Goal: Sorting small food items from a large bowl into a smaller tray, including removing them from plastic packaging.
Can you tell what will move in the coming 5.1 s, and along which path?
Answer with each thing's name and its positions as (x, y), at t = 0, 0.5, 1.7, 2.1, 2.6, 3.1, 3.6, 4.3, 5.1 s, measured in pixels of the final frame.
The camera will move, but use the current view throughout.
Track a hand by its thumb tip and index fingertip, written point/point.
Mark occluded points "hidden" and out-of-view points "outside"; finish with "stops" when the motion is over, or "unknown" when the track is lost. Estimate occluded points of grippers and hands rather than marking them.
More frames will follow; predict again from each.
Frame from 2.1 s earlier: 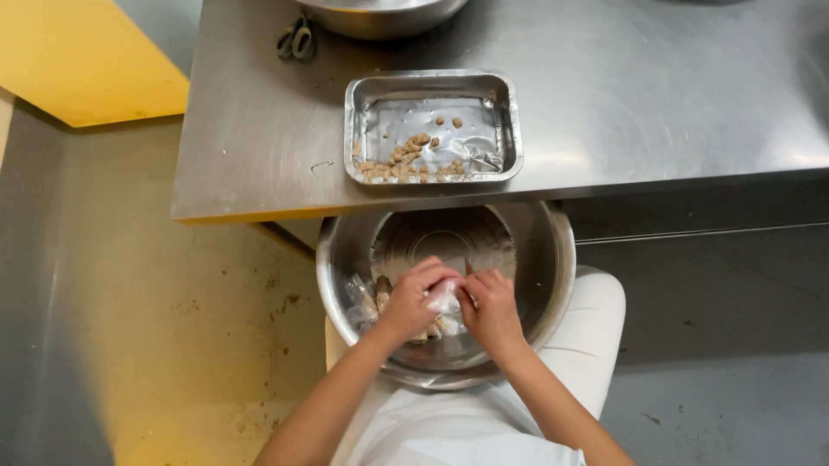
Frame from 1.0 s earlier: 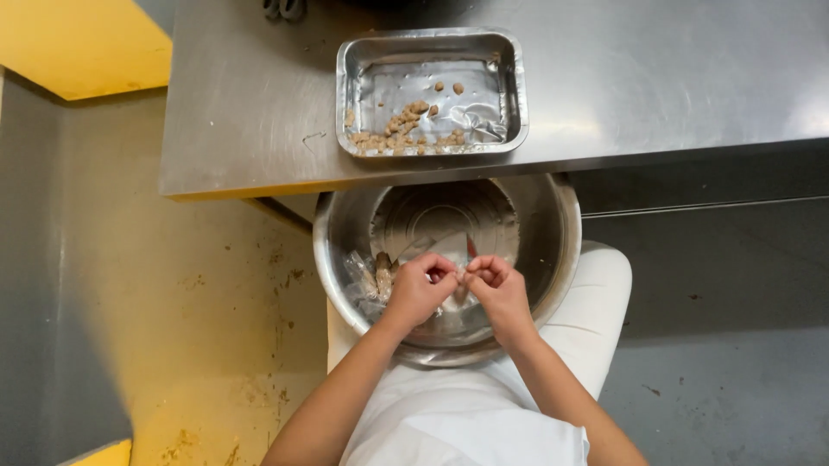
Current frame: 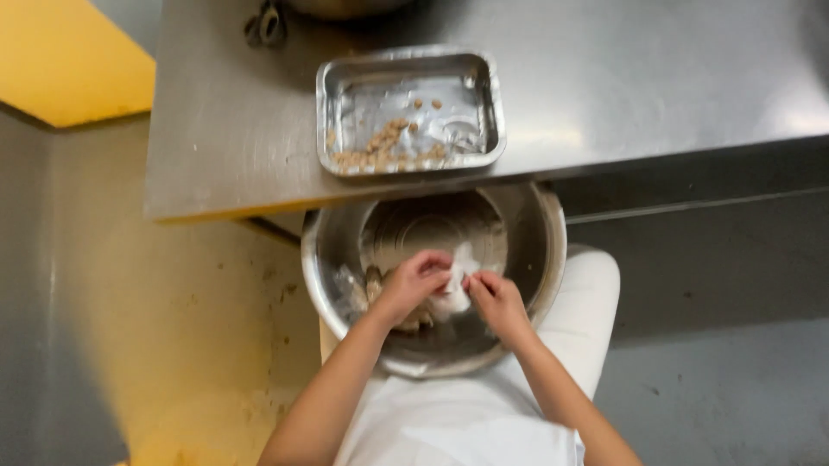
white cloth with colorful print: (457, 277) (479, 224) (464, 221) stops
small sausage in clear casing: (481, 273) (498, 274) hidden hidden hidden hidden hidden hidden hidden
small sausage in clear casing: hidden hidden (449, 288) (439, 323) (452, 301) (444, 292) (450, 295) (456, 287) (455, 298)
left hand: (449, 276)/(450, 261) (487, 259)/(469, 219) (456, 280)/(462, 278) (409, 227)/(420, 246) (313, 176)/(290, 149) (422, 264)/(426, 268) (439, 273)/(433, 286) (381, 204)/(384, 188) (439, 274)/(449, 282)
right hand: (469, 283)/(465, 291) (511, 253)/(501, 247) (460, 278)/(452, 276) (442, 292)/(438, 305) (451, 300)/(444, 309) (460, 260)/(456, 259) (464, 261)/(460, 268) (464, 278)/(450, 287) (462, 280)/(456, 274)

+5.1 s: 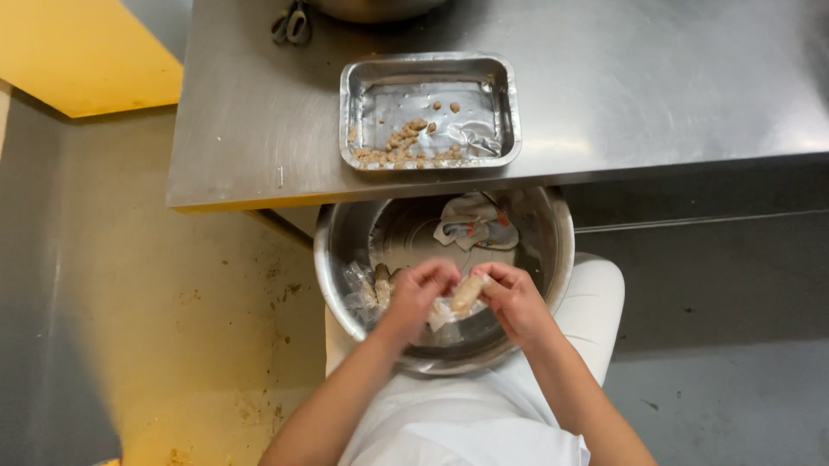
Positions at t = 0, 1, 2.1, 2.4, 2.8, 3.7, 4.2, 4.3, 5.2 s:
white cloth with colorful print: (475, 223) (475, 223) (510, 258) (494, 251) (468, 241) stops
small sausage in clear casing: (466, 294) (466, 306) (503, 273) (514, 278) hidden hidden hidden hidden hidden
small sausage in clear casing: hidden hidden hidden hidden hidden (410, 286) (428, 305) (433, 302) (462, 270)
thin pin with thread: (280, 176) (280, 176) (280, 176) (280, 176) (280, 176) (280, 176) (280, 176) (287, 194) (469, 273)
left hand: (452, 270)/(462, 278) (460, 291)/(460, 284) (501, 246)/(504, 255) (507, 270)/(496, 226) (376, 111)/(359, 53) (412, 262)/(422, 285) (293, 196)/(280, 184) (291, 202)/(286, 192) (460, 280)/(470, 273)
right hand: (474, 277)/(468, 271) (464, 285)/(471, 278) (501, 272)/(496, 275) (531, 262)/(519, 255) (376, 301)/(392, 297) (418, 299)/(398, 296) (427, 302)/(418, 310) (433, 297)/(426, 302) (463, 254)/(461, 259)

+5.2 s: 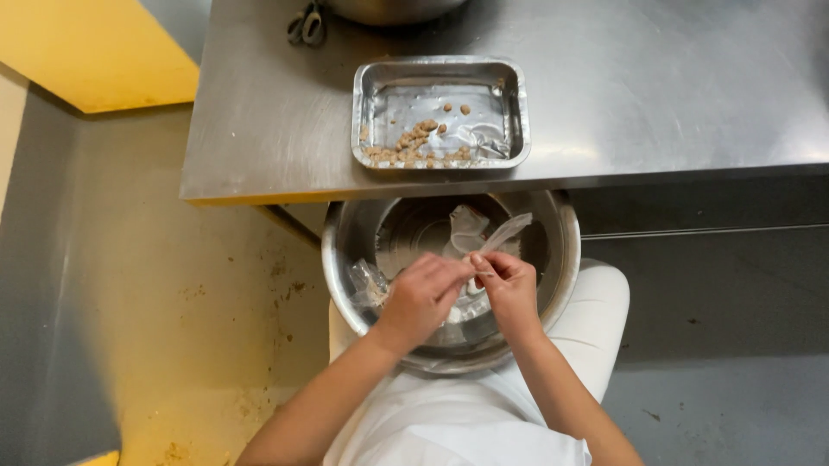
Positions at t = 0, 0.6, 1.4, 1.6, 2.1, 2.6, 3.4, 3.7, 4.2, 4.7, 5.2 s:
white cloth with colorful print: (469, 233) (469, 233) (469, 233) (469, 233) (469, 233) (469, 233) (469, 233) (469, 233) (483, 252) (503, 250) (470, 235)
small sausage in clear casing: (469, 271) (470, 304) (478, 297) (522, 291) (528, 270) (469, 268) (475, 299) (484, 302) (512, 306) (502, 292) hidden
thin pin with thread: (477, 273) (331, 155) stops
left hand: (467, 279)/(478, 272) (474, 266)/(487, 252) (469, 298)/(464, 292) (472, 261)/(467, 251) (402, 209)/(429, 163) (466, 267)/(468, 280) (470, 293)/(468, 287) (477, 302)/(480, 299) (477, 278)/(478, 273) (501, 250)/(500, 251) (424, 239)/(432, 232)
right hand: (471, 255)/(468, 259) (473, 269)/(465, 278) (477, 292)/(480, 303) (518, 285)/(509, 300) (535, 272)/(528, 277) (485, 257)/(479, 259) (476, 294)/(477, 282) (482, 306)/(481, 295) (518, 278)/(511, 277) (499, 286)/(493, 291) (436, 301)/(427, 290)

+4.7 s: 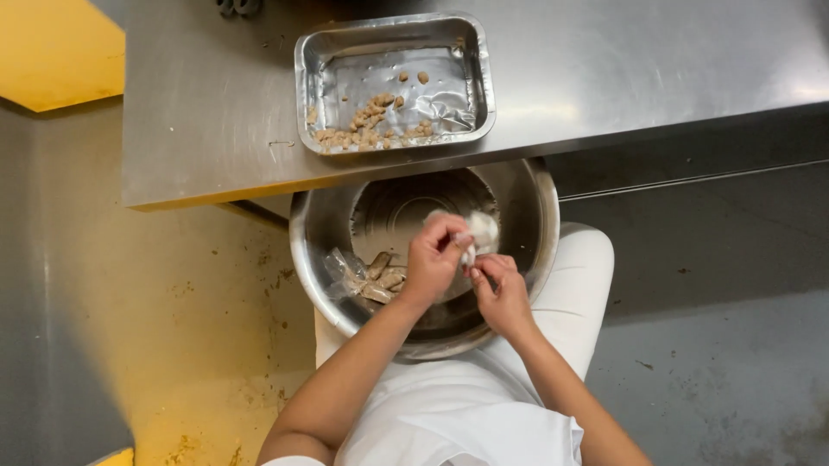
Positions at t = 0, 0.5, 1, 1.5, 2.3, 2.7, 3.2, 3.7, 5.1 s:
white cloth with colorful print: (471, 233) (438, 218) stops
small sausage in clear casing: hidden hidden (378, 266) (397, 294) (412, 268) (422, 274) (435, 279) (443, 294) (432, 275)
thin pin with thread: (281, 142) (281, 142) (281, 142) (281, 142) (285, 173) (423, 250) (276, 155) (254, 147) (254, 147)
left hand: (470, 233)/(468, 234) (383, 231)/(393, 221) (380, 269)/(377, 250) (396, 269)/(405, 279) (265, 187)/(278, 178) (417, 259)/(413, 265) (265, 146)/(276, 140) (414, 243)/(421, 247) (418, 251)/(428, 261)
right hand: (473, 270)/(466, 275) (414, 286)/(404, 275) (377, 266)/(373, 263) (403, 282)/(389, 292) (437, 251)/(431, 252) (435, 245)/(431, 246) (445, 245)/(438, 259) (436, 264)/(429, 275) (439, 251)/(434, 254)

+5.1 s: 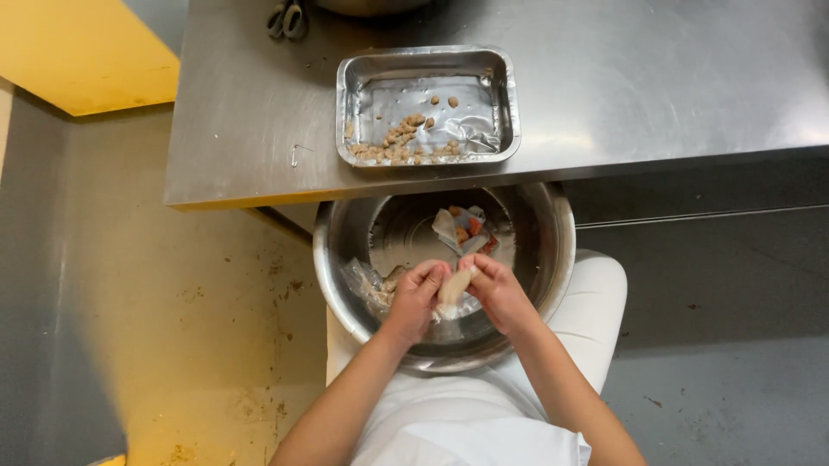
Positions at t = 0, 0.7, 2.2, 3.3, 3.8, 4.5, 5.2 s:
white cloth with colorful print: (464, 230) (464, 230) (518, 249) (463, 289) stops
small sausage in clear casing: (455, 286) (459, 285) (497, 276) hidden hidden hidden hidden
small sausage in clear casing: hidden hidden hidden hidden (395, 288) (434, 327) (478, 295)
left hand: (442, 263)/(450, 272) (450, 289)/(449, 287) (494, 240)/(498, 238) (398, 187)/(407, 154) (390, 271)/(386, 262) (395, 223)/(406, 252) (469, 293)/(464, 287)
right hand: (462, 264)/(457, 266) (461, 282)/(463, 273) (498, 272)/(491, 272) (414, 289)/(423, 292) (401, 267)/(394, 265) (431, 294)/(420, 298) (484, 291)/(483, 300)

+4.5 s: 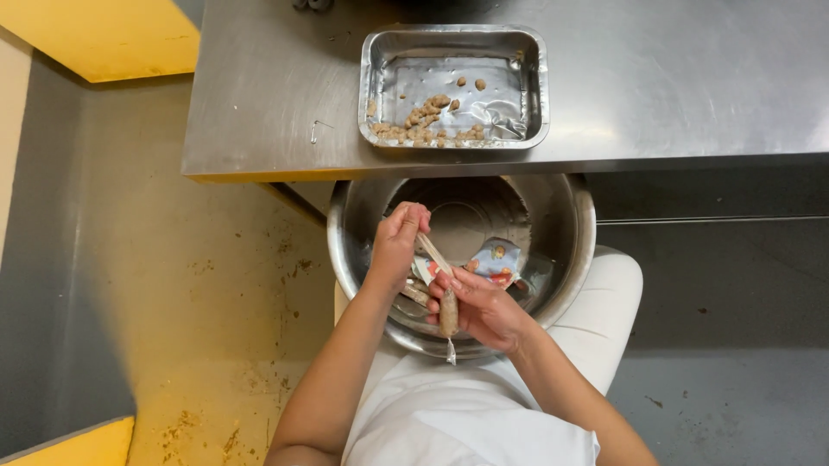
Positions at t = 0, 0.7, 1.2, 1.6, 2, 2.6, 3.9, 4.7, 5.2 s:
small sausage in clear casing: (448, 312) (495, 283) (599, 278) (472, 232) (449, 279) (452, 254) (488, 270) (485, 294) (499, 294)
thin pin with thread: (313, 132) (313, 132) (313, 132) (313, 132) (313, 132) (368, 181) (330, 125) stops
left hand: (415, 204)/(424, 235) (486, 280)/(482, 274) (459, 176)/(495, 133) (481, 252)/(487, 267) (411, 193)/(410, 202) (355, 182)/(364, 182) (479, 272)/(479, 270) (475, 254)/(475, 251) (499, 263)/(495, 258)
right hand: (448, 279)/(436, 282) (501, 279)/(500, 288) (583, 266)/(579, 266) (503, 225)/(495, 227) (464, 267)/(464, 265) (481, 239)/(477, 240) (486, 268)/(486, 257) (489, 264)/(481, 264) (498, 270)/(495, 277)

